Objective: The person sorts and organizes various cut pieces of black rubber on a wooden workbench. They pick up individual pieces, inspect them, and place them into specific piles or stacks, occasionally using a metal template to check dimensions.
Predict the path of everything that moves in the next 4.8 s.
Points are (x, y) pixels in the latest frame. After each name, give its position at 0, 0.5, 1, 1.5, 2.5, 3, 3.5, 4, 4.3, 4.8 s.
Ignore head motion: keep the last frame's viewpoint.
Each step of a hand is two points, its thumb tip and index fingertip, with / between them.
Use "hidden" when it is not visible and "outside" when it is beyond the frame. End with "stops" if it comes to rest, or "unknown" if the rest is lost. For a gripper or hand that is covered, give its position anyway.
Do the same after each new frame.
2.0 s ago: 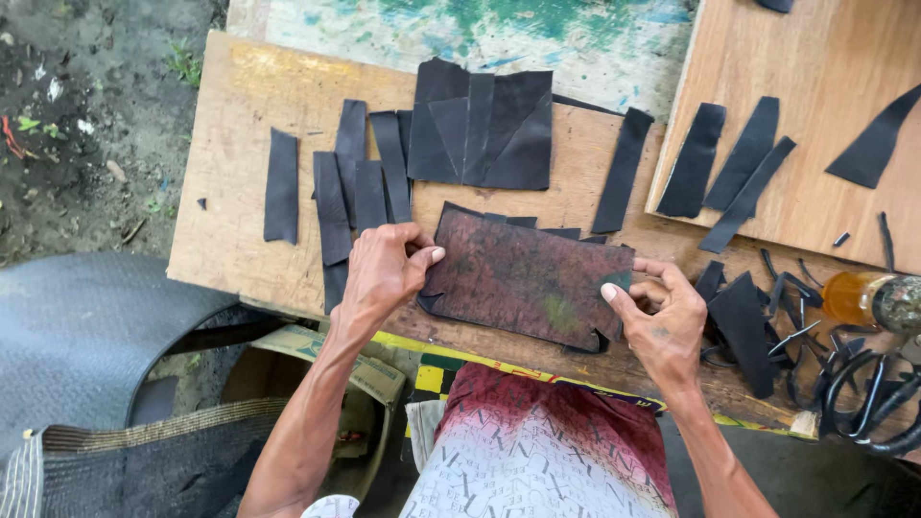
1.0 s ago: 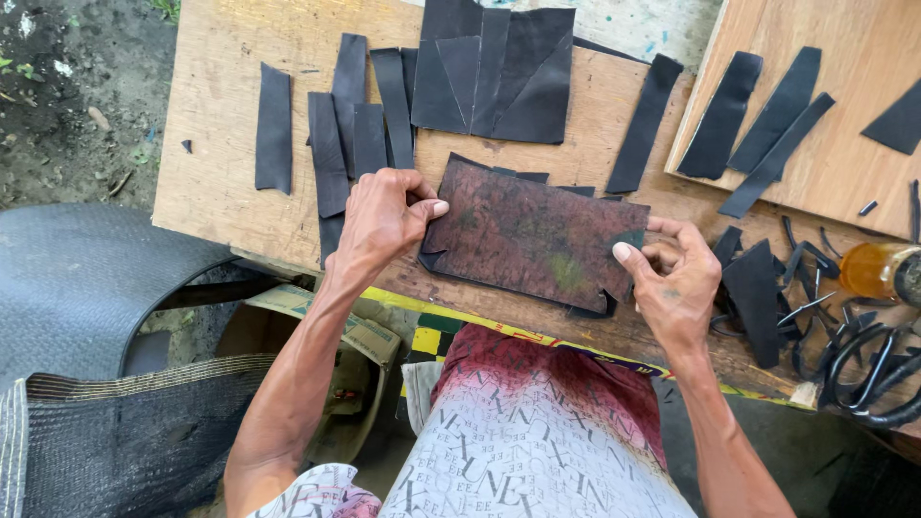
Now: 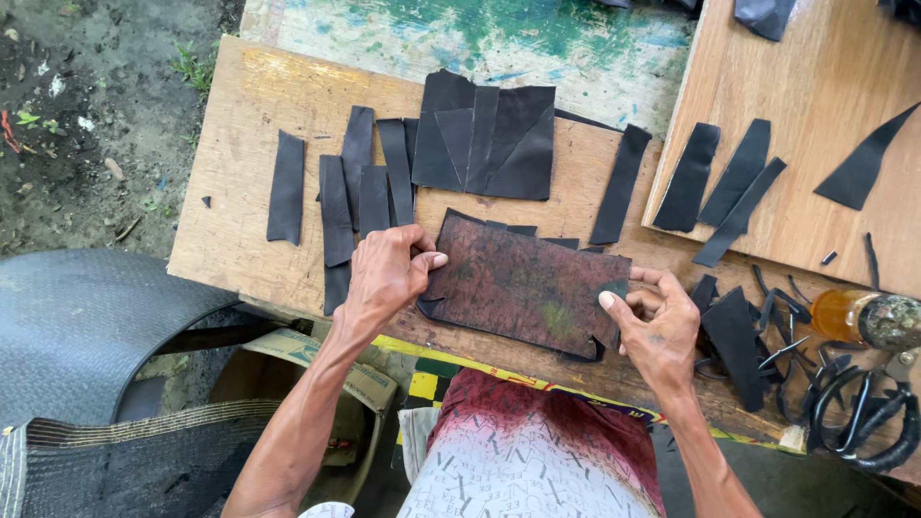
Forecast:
left hand: (444, 256)/(428, 256) (439, 255)/(424, 257) (437, 277)/(467, 255) (542, 313)/(549, 287) (514, 305)/(545, 285) (529, 310)/(558, 286) (534, 312)/(562, 285) (534, 316)/(563, 291) stops
right hand: (606, 296)/(628, 273) (606, 296)/(626, 275) (604, 296)/(628, 274) (612, 296)/(633, 274) (615, 296)/(635, 274) (621, 302)/(636, 260) (624, 331)/(640, 296) (559, 367)/(560, 347) (567, 362)/(575, 355) (566, 358)/(588, 363)

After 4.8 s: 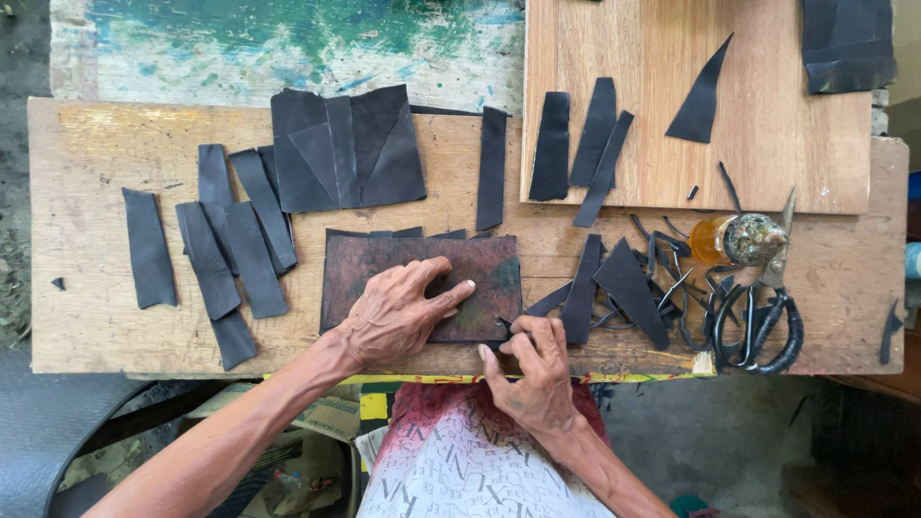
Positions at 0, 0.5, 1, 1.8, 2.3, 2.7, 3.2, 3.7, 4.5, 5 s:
rusty rectangular metal template: (422, 289) (421, 288) (420, 288) (421, 290) (422, 288) (422, 288) (421, 287) (423, 287) (418, 269) (416, 258)
left hand: (447, 317)/(472, 287) (443, 317)/(471, 287) (444, 316)/(471, 288) (442, 320)/(474, 291) (440, 321)/(474, 290) (440, 318)/(474, 289) (442, 321)/(472, 290) (439, 314)/(476, 285) (440, 297)/(465, 276) (434, 283)/(464, 264)
right hand: (487, 350)/(508, 351) (488, 347)/(517, 326) (510, 353)/(531, 295) (497, 351)/(529, 290) (502, 351)/(530, 288) (504, 347)/(530, 287) (506, 345)/(530, 288) (527, 335)/(536, 294) (480, 336)/(504, 258) (491, 324)/(505, 255)

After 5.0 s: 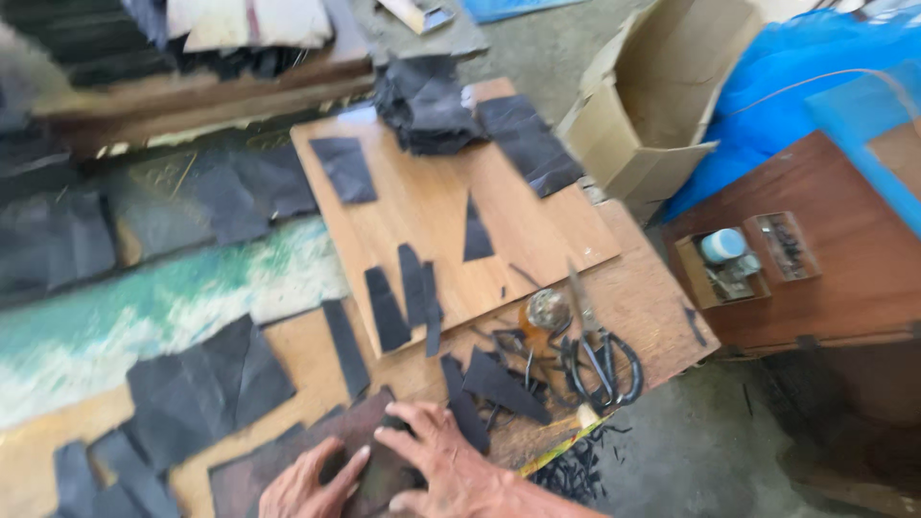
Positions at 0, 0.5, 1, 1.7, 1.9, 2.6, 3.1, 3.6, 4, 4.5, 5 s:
left hand: (348, 482)/(364, 450) (347, 505)/(363, 462) stops
right hand: (400, 497)/(384, 426) (396, 514)/(374, 441) (397, 513)/(374, 437) (422, 507)/(369, 400) (421, 505)/(372, 399) (435, 487)/(387, 389) (429, 489)/(381, 393) (429, 489)/(381, 392) (419, 502)/(383, 401) (416, 508)/(394, 412) (413, 509)/(392, 412)

